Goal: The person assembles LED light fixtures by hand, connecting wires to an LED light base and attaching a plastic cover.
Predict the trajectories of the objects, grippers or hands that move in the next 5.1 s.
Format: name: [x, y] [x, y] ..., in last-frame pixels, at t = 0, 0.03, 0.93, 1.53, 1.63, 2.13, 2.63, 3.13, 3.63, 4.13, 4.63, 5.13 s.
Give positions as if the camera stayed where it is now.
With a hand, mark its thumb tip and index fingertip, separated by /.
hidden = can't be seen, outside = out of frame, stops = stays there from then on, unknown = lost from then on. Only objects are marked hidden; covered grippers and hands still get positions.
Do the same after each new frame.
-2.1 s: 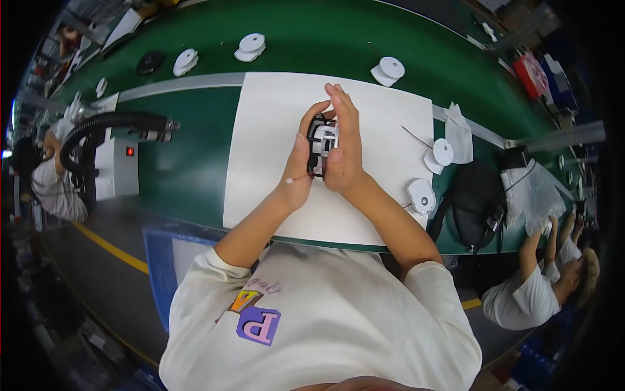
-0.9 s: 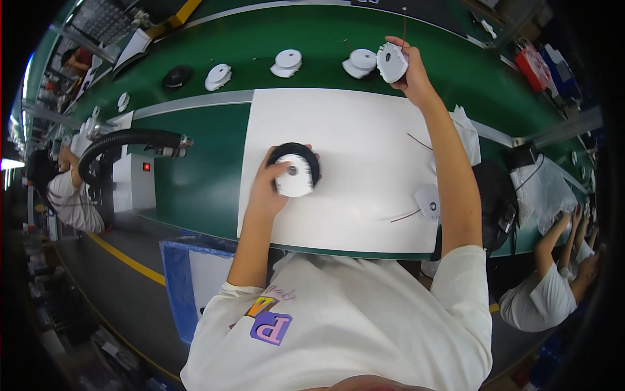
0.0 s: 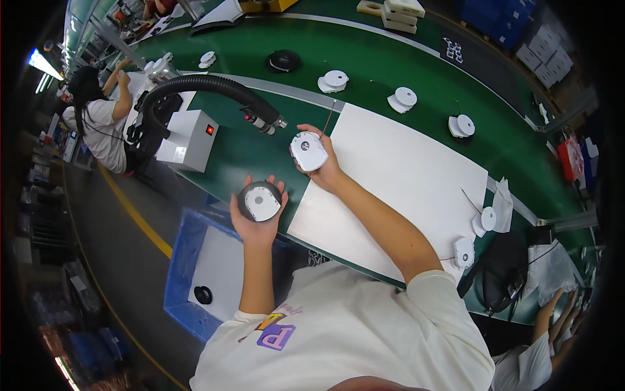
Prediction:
white wired LED base: [308, 151] [307, 150] [459, 187] [445, 189] [435, 184] [420, 196] [412, 209] [463, 181] [521, 155] [499, 128] [512, 155] [512, 155]
round black cover: [260, 201] [260, 200] [372, 168] [388, 185] [382, 184] [384, 195] [385, 205] [435, 175] [521, 156] [496, 131] [503, 154] [503, 154]
white wired LED base: [402, 100] [402, 100] [402, 100] [402, 100] [402, 100] [402, 100] [402, 100] [402, 100] [402, 100] [402, 100] [457, 122] [459, 158]
round black cover: [283, 61] [283, 61] [283, 61] [283, 61] [283, 61] [283, 61] [283, 61] [283, 61] [283, 61] [283, 61] [283, 61] [368, 81]
left hand: [234, 194]/[252, 175] [233, 193]/[251, 173] [324, 144]/[358, 131] [376, 182]/[401, 152] [372, 179]/[397, 154] [370, 186]/[398, 162] [380, 201]/[404, 170] [401, 156]/[418, 147] [436, 153]/[440, 147] [375, 177]/[380, 174] [368, 99]/[370, 74] [371, 99]/[378, 78]
right hand: [316, 129]/[299, 128] [316, 129]/[299, 128] [420, 175]/[412, 161] [391, 200]/[404, 175] [387, 196]/[399, 172] [382, 210]/[399, 180] [389, 224]/[400, 172] [412, 174]/[423, 142] [487, 145]/[495, 130] [460, 121]/[468, 108] [444, 114]/[455, 110] [447, 153]/[460, 129]

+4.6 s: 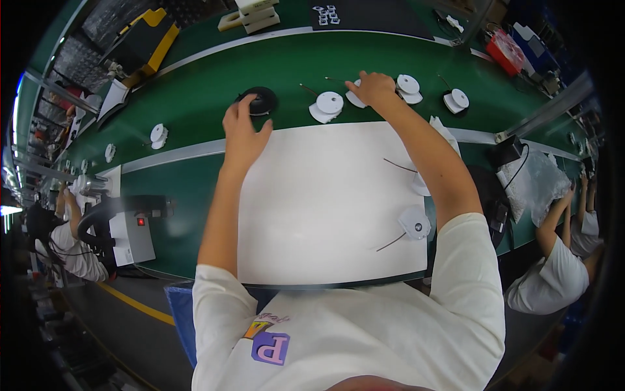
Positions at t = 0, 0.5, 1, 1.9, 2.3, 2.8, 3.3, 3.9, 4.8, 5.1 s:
white wired LED base: [357, 94] [376, 129] [369, 164] stops
white wired LED base: [326, 107] [326, 107] [347, 106] [198, 196] [191, 213] [181, 221] [166, 270] [174, 272] [172, 276] [172, 262]
round black cover: [258, 102] [266, 98] [315, 237] [186, 230] [194, 272] [169, 248] [196, 243] [177, 266] [171, 273] [174, 257]
left hand: [266, 122]/[255, 98] [276, 114]/[273, 90] [319, 256]/[329, 223] [178, 230]/[179, 206] [184, 271]/[184, 251] [165, 247]/[165, 225] [199, 216]/[222, 190] [210, 241]/[232, 201] [205, 248]/[244, 202] [218, 214]/[248, 185]
right hand: [352, 85]/[363, 74] [369, 125]/[372, 93] [342, 99]/[357, 83] [206, 164]/[197, 173] [205, 180]/[191, 184] [204, 182]/[191, 196] [251, 212]/[243, 191] [240, 253]/[240, 219] [234, 268]/[209, 222] [232, 234]/[216, 195]

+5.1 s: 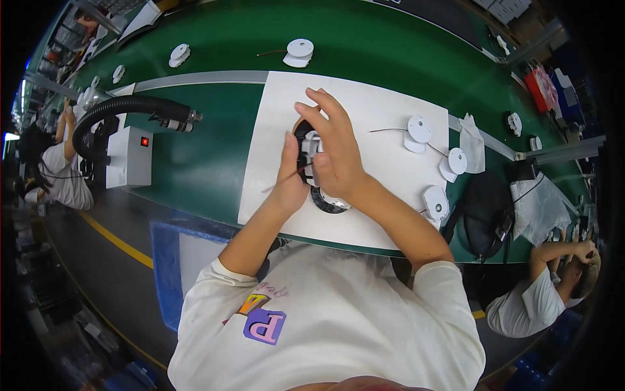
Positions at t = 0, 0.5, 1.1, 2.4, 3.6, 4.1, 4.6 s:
white wired LED base: [312, 156] [385, 72] [508, 124] stops
round black cover: [303, 152] [377, 72] [511, 121] stops
round black cover: [330, 197] [330, 197] [288, 176] [199, 212] [327, 140] [369, 140] [370, 166]
white wired LED base: [298, 53] [298, 53] [319, 55] [208, 137] [353, 141] [376, 148] [379, 166]
left hand: [289, 133]/[320, 113] [330, 159]/[321, 132] [273, 173]/[288, 163] [186, 208]/[200, 184] [267, 132]/[307, 109] [323, 163]/[336, 115] [316, 167]/[348, 134]
right hand: [313, 155]/[300, 109] [379, 69]/[380, 47] [320, 45]/[340, 39] [238, 109]/[219, 109] [327, 156]/[331, 128] [332, 173]/[340, 143] [345, 188]/[328, 137]

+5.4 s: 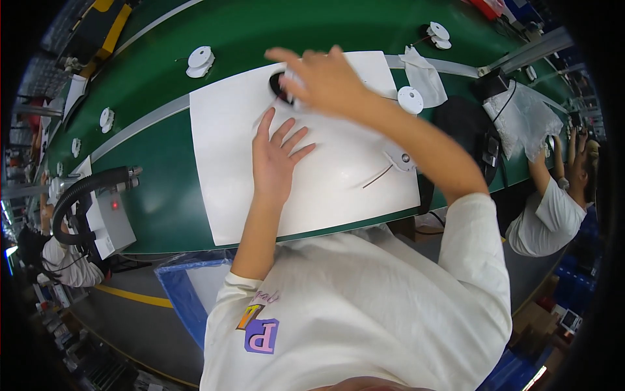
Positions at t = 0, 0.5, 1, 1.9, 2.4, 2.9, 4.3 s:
white wired LED base: [356, 90] [356, 90] [350, 90] [316, 61] stops
round black cover: [280, 86] [376, 44] [450, 27] stops
white wired LED base: [295, 86] [336, 16] [364, 25] stops
white wired LED base: [200, 62] [200, 62] [200, 62] [200, 62] [231, 64] [184, 177] [171, 175]
round black cover: [221, 320] [221, 320] [221, 320] [221, 320] [221, 320] [225, 317] [190, 291]
left hand: [264, 129]/[281, 112] [269, 167]/[272, 153] [225, 111]/[226, 98] [184, 234]/[182, 226] [199, 283]/[196, 279] [231, 303]/[225, 315] [185, 311]/[175, 271]
right hand: [288, 81]/[277, 54] [317, 44]/[311, 18] [345, 93]/[336, 63] [369, 59]/[372, 43] [268, 25]/[267, 17] [268, 58]/[259, 41] [311, 100]/[277, 102]

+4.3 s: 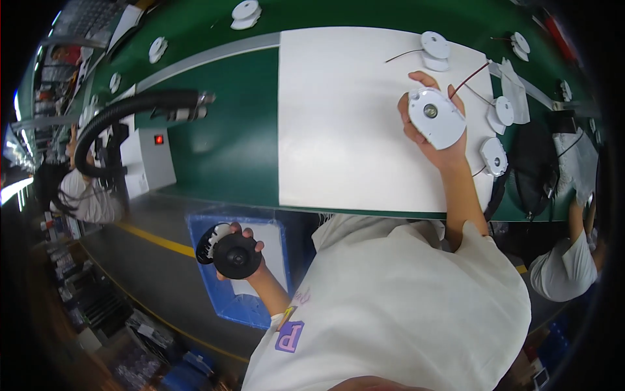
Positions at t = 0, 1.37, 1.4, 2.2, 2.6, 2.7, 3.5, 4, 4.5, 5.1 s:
white wired LED base: [436, 117] [503, 137] [514, 142] [205, 118] [215, 115] [222, 115] [370, 102] [367, 121] [362, 128] [391, 131]
round black cover: [235, 256] [414, 158] [413, 158] [198, 122] [201, 181] [206, 195] [253, 100] [350, 110] [372, 130] [461, 152]
round black cover: [212, 244] hidden hidden [352, 169] stops
left hand: [223, 276]/[220, 229] [375, 171]/[376, 128] [375, 169]/[375, 127] [198, 110]/[215, 80] [192, 180]/[198, 154] [193, 187]/[199, 159] [223, 106]/[236, 77] [269, 124]/[315, 65] [317, 144]/[339, 69] [353, 164]/[360, 70]
right hand: [444, 89]/[408, 76] [419, 120]/[430, 81] [431, 123]/[437, 80] [298, 28]/[278, 43] [248, 73]/[231, 87] [254, 71]/[234, 86] [334, 52]/[297, 67] [359, 138]/[357, 89] [355, 143]/[355, 94] [402, 149]/[349, 84]

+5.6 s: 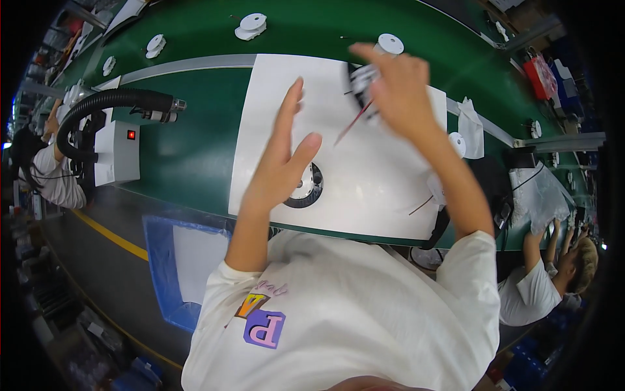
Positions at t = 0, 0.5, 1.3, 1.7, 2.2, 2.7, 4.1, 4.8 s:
white wired LED base: [366, 86] [469, 67] [480, 79] stops
white wired LED base: [390, 46] [390, 46] [358, 37] [281, 60] [220, 119] [223, 115] [271, 149] [292, 158]
round black cover: [355, 86] [396, 80] [465, 78] stops
round black cover: [303, 185] [292, 166] [304, 143] [203, 115] [185, 186] [185, 149] [254, 149] [276, 155]
left hand: [309, 142]/[295, 88] [281, 172]/[271, 147] [246, 136]/[275, 108] [180, 124]/[186, 99] [164, 196]/[161, 173] [161, 151]/[172, 129] [221, 149]/[265, 100] [260, 164]/[281, 109]
right hand: [375, 81]/[362, 50] [431, 45]/[440, 33] [373, 12]/[347, 12] [289, 34]/[270, 44] [223, 96]/[207, 97] [227, 93]/[212, 99] [272, 163]/[266, 131] [288, 169]/[290, 139]

